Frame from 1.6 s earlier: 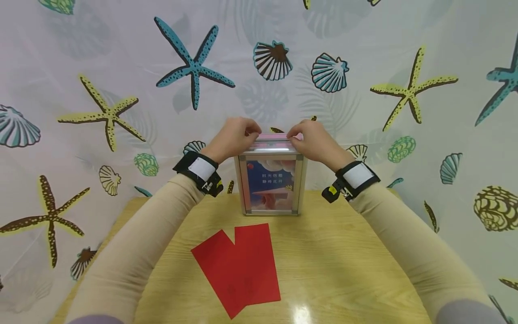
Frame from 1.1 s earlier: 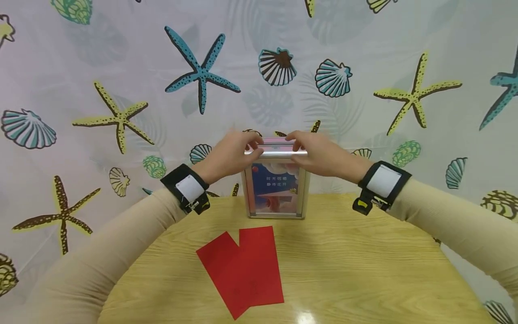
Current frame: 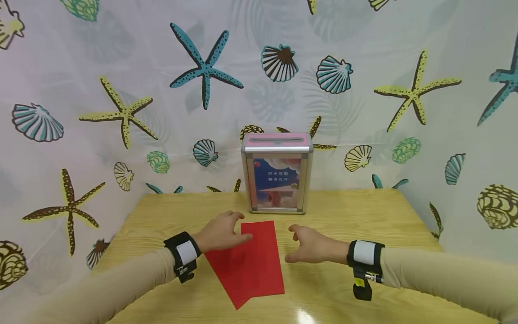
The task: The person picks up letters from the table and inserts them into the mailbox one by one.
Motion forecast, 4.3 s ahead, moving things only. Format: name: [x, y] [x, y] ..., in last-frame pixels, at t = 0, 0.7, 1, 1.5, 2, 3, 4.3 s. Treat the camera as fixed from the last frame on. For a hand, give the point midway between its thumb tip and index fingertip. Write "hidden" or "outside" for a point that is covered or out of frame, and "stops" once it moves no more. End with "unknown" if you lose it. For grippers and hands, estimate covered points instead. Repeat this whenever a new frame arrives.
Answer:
red envelope: [262, 257] [262, 257] [260, 256] [259, 244] [258, 235] [261, 212] [276, 134]
left hand: [249, 224] [253, 227] [250, 221] [248, 209] [243, 202] [251, 193] [264, 160]
right hand: [286, 239] [282, 265] [281, 264] [281, 261] [283, 263] [285, 243] [289, 174]

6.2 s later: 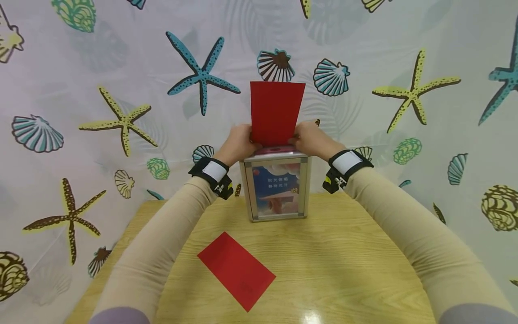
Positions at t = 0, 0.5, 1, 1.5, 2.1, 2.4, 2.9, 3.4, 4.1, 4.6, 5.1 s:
red envelope: [275, 114] [273, 112] [266, 118] [273, 124] [274, 129] [271, 127] [272, 133] [272, 141] [274, 148] hidden hidden
left hand: [264, 140] [262, 145] [261, 141] [263, 142] [260, 140] [261, 143] [259, 131] [260, 138] [266, 145] [266, 148] [255, 183]
right hand: [290, 144] [293, 148] [292, 150] [292, 144] [284, 138] [283, 124] [283, 133] [288, 129] [288, 147] [288, 150] [281, 181]

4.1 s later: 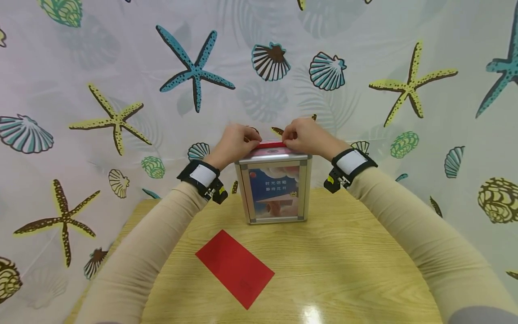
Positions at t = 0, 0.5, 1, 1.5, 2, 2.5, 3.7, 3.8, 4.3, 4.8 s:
red envelope: [235, 268] [235, 268] [235, 268] [235, 268] [235, 264] [226, 263] [230, 263] [231, 262] [229, 259] [224, 231]
left hand: [262, 142] [262, 145] [252, 181] [250, 222] [253, 275] [239, 279] [243, 279] [244, 279] [228, 275] [229, 251]
right hand: [285, 143] [285, 147] [278, 178] [285, 212] [294, 250] [273, 259] [260, 262] [262, 262] [264, 266] [258, 255]

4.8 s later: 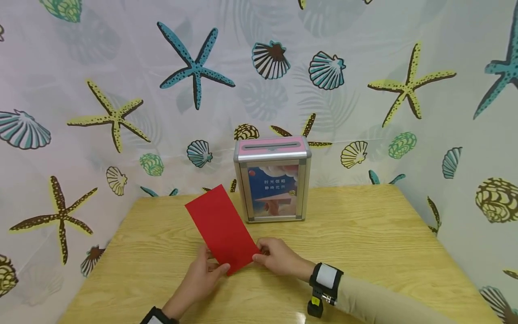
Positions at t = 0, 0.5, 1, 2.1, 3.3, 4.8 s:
red envelope: [223, 229] [237, 228] [260, 232] [266, 122] [275, 110] [270, 140]
left hand: [227, 250] [232, 246] [250, 239] [259, 149] [263, 130] [263, 134]
right hand: [256, 253] [259, 253] [279, 249] [293, 119] [296, 106] [286, 134]

